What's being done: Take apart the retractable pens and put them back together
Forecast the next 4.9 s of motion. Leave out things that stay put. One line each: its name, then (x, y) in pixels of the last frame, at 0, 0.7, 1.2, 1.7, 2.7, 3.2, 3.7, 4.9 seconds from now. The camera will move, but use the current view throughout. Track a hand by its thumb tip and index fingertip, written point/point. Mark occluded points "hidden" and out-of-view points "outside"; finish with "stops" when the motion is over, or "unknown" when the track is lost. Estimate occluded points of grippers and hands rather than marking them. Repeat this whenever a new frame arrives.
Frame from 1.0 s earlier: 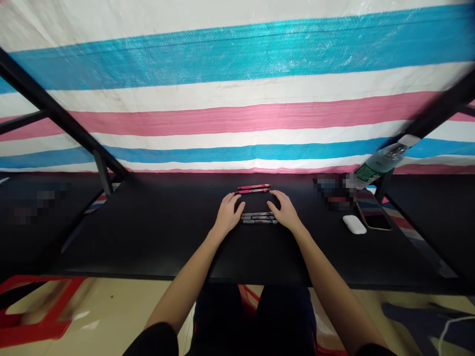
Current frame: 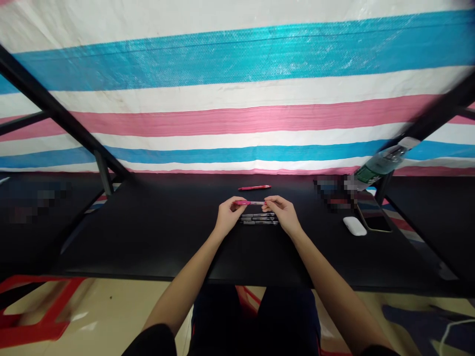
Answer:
pink and clear pen barrel: (255, 203) (262, 207) (262, 203) (261, 205) (262, 204) (262, 202) (275, 197) (273, 199)
pink pen grip section: (241, 203) (250, 207) (250, 204) (247, 204) (249, 205) (248, 202) (244, 198) (239, 197)
left hand: (247, 205)/(246, 203) (247, 203)/(242, 218) (247, 203)/(247, 212) (250, 206)/(250, 205) (247, 203)/(247, 209) (248, 204)/(246, 203) (241, 197)/(241, 199) (237, 198)/(237, 196)
right hand: (267, 201)/(266, 201) (272, 201)/(268, 201) (272, 201)/(269, 199) (271, 202)/(268, 202) (274, 203)/(270, 202) (275, 199)/(268, 200) (282, 196)/(281, 195) (280, 199)/(279, 198)

